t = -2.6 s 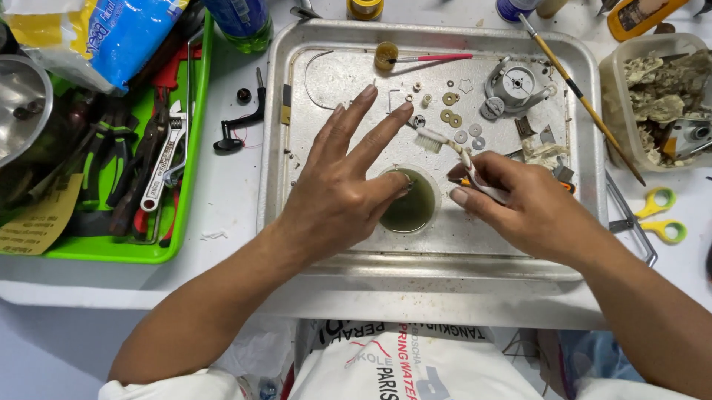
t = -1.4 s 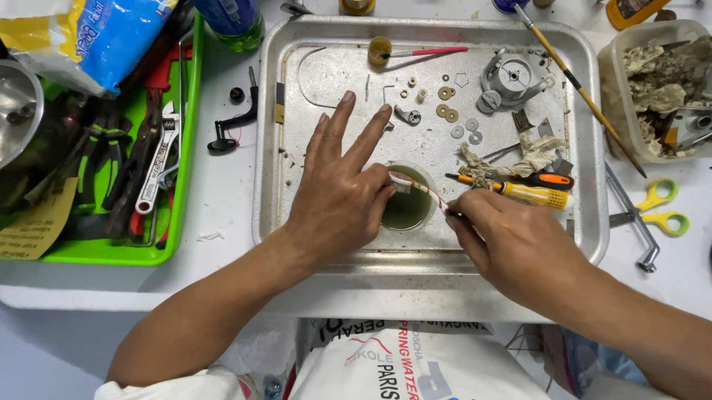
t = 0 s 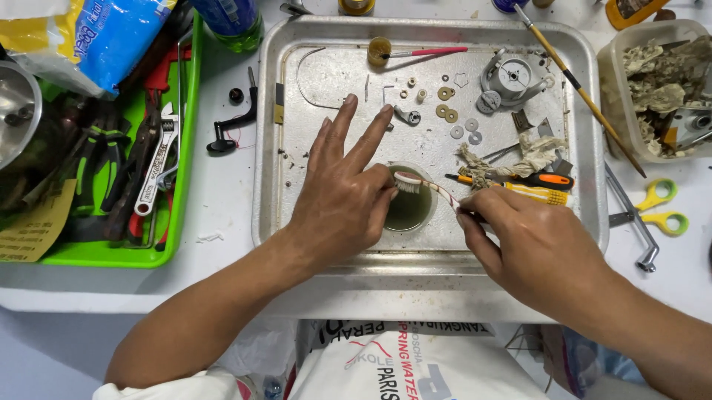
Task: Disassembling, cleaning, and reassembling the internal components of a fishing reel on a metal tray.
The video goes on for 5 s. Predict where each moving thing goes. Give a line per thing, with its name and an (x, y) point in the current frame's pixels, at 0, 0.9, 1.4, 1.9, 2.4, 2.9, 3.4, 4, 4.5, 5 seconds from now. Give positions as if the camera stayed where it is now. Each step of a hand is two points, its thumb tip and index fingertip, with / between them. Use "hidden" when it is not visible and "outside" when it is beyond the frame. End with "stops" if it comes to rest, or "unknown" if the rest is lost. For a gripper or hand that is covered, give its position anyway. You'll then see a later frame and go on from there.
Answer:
white and red toothbrush: (454, 203) (451, 196) (440, 191) (438, 193) (460, 171) (442, 190) (451, 197) (450, 191) (446, 192) (448, 185)
left hand: (393, 192)/(382, 194) (389, 189)/(382, 188) (395, 178)/(379, 201) (398, 173)/(382, 200) (386, 186)/(383, 186) (389, 192)/(399, 189) (385, 193)/(395, 194) (389, 192)/(401, 189) (388, 192)/(386, 198) (400, 184)/(370, 209)
right hand: (464, 222)/(469, 212) (459, 216)/(468, 203) (449, 209)/(471, 210) (454, 213)/(473, 217) (474, 192)/(490, 176) (490, 176)/(462, 180) (495, 187)/(467, 179) (481, 179)/(468, 175) (479, 193)/(457, 175) (472, 172)/(462, 169)

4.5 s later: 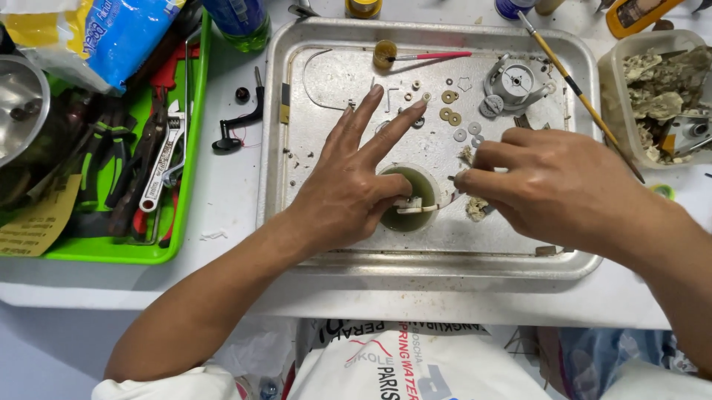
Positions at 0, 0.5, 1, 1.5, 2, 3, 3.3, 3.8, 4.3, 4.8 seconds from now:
white and red toothbrush: (454, 197) (456, 190) (451, 184) (457, 180) (470, 185) (467, 221) (473, 224) stops
tiny dark metal lever: (409, 199) hidden hidden hidden (411, 182) (432, 203) (420, 190) (415, 182) (422, 186) (426, 178)
crumpled dirty tissue: (474, 191) (474, 191) (474, 191) (474, 191) (474, 191) (474, 191) (474, 191) (493, 184) (538, 173) (482, 178)
left hand: (397, 195)/(396, 201) (410, 188)/(380, 211) (408, 174)/(382, 201) (410, 174)/(384, 199) (408, 179)/(407, 176) (423, 205)/(428, 198) (416, 192)/(412, 188) (411, 187)/(412, 178) (415, 190)/(421, 179) (418, 185)/(418, 175)
right hand: (486, 198)/(465, 181) (480, 178)/(470, 175) (477, 171)/(459, 165) (482, 166)/(466, 157) (499, 172)/(492, 170) (472, 229)/(473, 216) (507, 203)/(516, 196) (490, 187)/(495, 175) (523, 158)/(532, 149) (448, 182)/(464, 156)

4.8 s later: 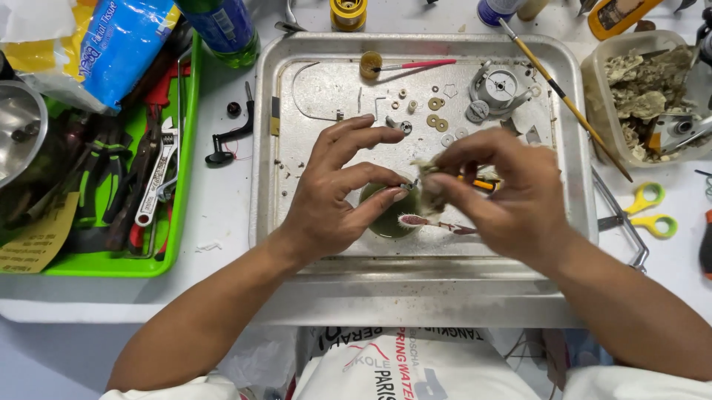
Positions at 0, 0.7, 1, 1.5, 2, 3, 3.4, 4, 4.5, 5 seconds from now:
tiny dark metal lever: (408, 186) (403, 185) (401, 184) (397, 184) (400, 182) (379, 158) (377, 154) (391, 180) (394, 184) (384, 177)
crumpled dirty tissue: (431, 189) (390, 190) (392, 191) (408, 182) (403, 190) (383, 201) (376, 201) (400, 184) (400, 193) (384, 201)
left hand: (402, 192)/(400, 182) (396, 195)/(389, 202) (393, 188)/(388, 192) (397, 191)/(390, 190) (394, 188)/(392, 185) (375, 168)/(371, 165) (372, 167)/(368, 162) (383, 190)/(383, 186) (387, 193)/(392, 183) (376, 185)/(374, 182)
right hand: (429, 188)/(442, 163) (405, 185)/(403, 181) (394, 208)/(397, 176) (418, 185)/(417, 146) (467, 160)/(464, 125) (405, 220)/(401, 183) (406, 219)/(392, 183) (415, 182)/(394, 166) (402, 211)/(397, 173) (405, 194)/(396, 187)

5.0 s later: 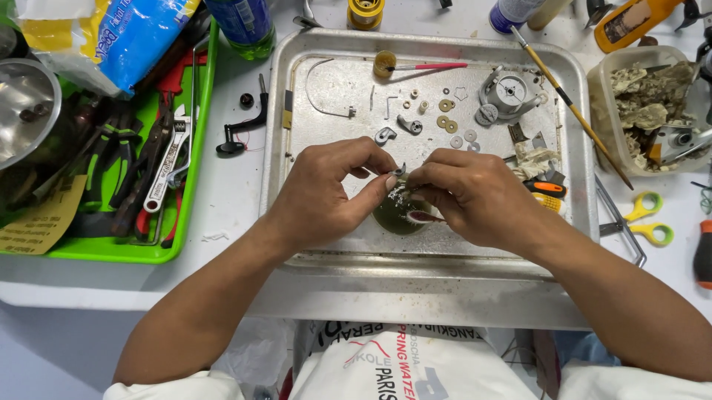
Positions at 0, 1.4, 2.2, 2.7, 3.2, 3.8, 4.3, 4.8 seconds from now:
tiny dark metal lever: (399, 172) (396, 188) (396, 188) (397, 188) (381, 171) (375, 173) (348, 196) (350, 198)
crumpled dirty tissue: (406, 192) hidden (403, 186) (414, 189) (432, 183) (432, 182) (418, 204) (399, 208)
left hand: (391, 180)/(389, 177) (391, 191)/(389, 189) (392, 193)/(390, 193) (390, 192)/(385, 185) (373, 176)/(372, 169) (368, 176)/(367, 169) (345, 203)/(342, 184) (506, 82)/(528, 80)
right hand: (416, 192)/(408, 185) (404, 194)/(407, 182) (418, 193)/(408, 186) (417, 199)/(415, 183) (427, 197)/(415, 173) (427, 194)/(418, 176) (414, 208)/(411, 194) (415, 206)/(401, 200)

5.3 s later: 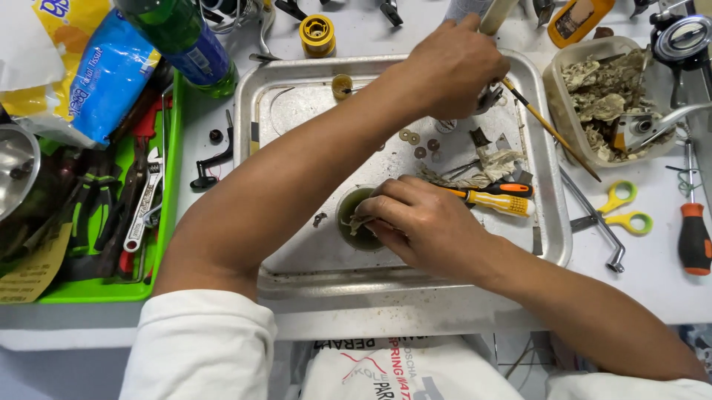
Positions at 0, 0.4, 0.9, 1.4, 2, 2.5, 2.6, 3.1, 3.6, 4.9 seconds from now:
crumpled dirty tissue: (360, 223) (381, 212) (381, 197) (387, 194) (371, 202) (367, 200) (371, 196) (388, 183) (382, 187) (396, 207)
grey fishing reel rotor: (481, 100) (376, 126) (342, 186) (347, 183) (347, 186) (351, 192) (353, 188) (345, 188) (347, 190) (359, 196)
left hand: (468, 81)/(478, 85) (380, 141)/(391, 104) (350, 203)/(354, 165) (357, 200)/(354, 166) (355, 203)/(353, 168) (356, 206)/(359, 172) (358, 200)/(360, 170) (348, 202)/(349, 166) (347, 207)/(352, 166) (336, 213)/(354, 191)
right hand: (371, 218)/(364, 212) (375, 223)/(377, 201) (372, 197)/(373, 184) (369, 203)/(375, 188) (368, 207)/(367, 190) (374, 205)/(373, 192) (378, 204)/(380, 191) (394, 184)/(393, 174) (390, 187)/(383, 177) (385, 205)/(378, 204)

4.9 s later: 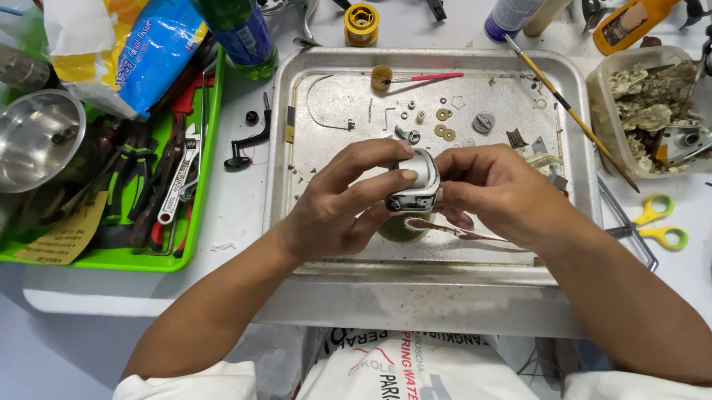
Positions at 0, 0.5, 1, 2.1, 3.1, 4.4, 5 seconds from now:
crumpled dirty tissue: (442, 198) (431, 157) (429, 176) hidden (440, 195) (451, 180) (485, 154)
grey fishing reel rotor: (412, 182) (389, 159) (396, 170) (401, 190) (410, 196) (397, 165) (404, 178)
left hand: (388, 197)/(411, 176) (369, 169)/(377, 118) (369, 173)/(391, 130) (383, 181)/(412, 153) (411, 211)/(418, 175) (409, 178)/(415, 158) (399, 195)/(401, 155)
right hand: (431, 195)/(423, 194) (430, 170)/(435, 157) (428, 180)/(433, 167) (408, 201)/(409, 200) (430, 193)/(430, 177) (429, 178)/(434, 173) (470, 151)/(472, 138)

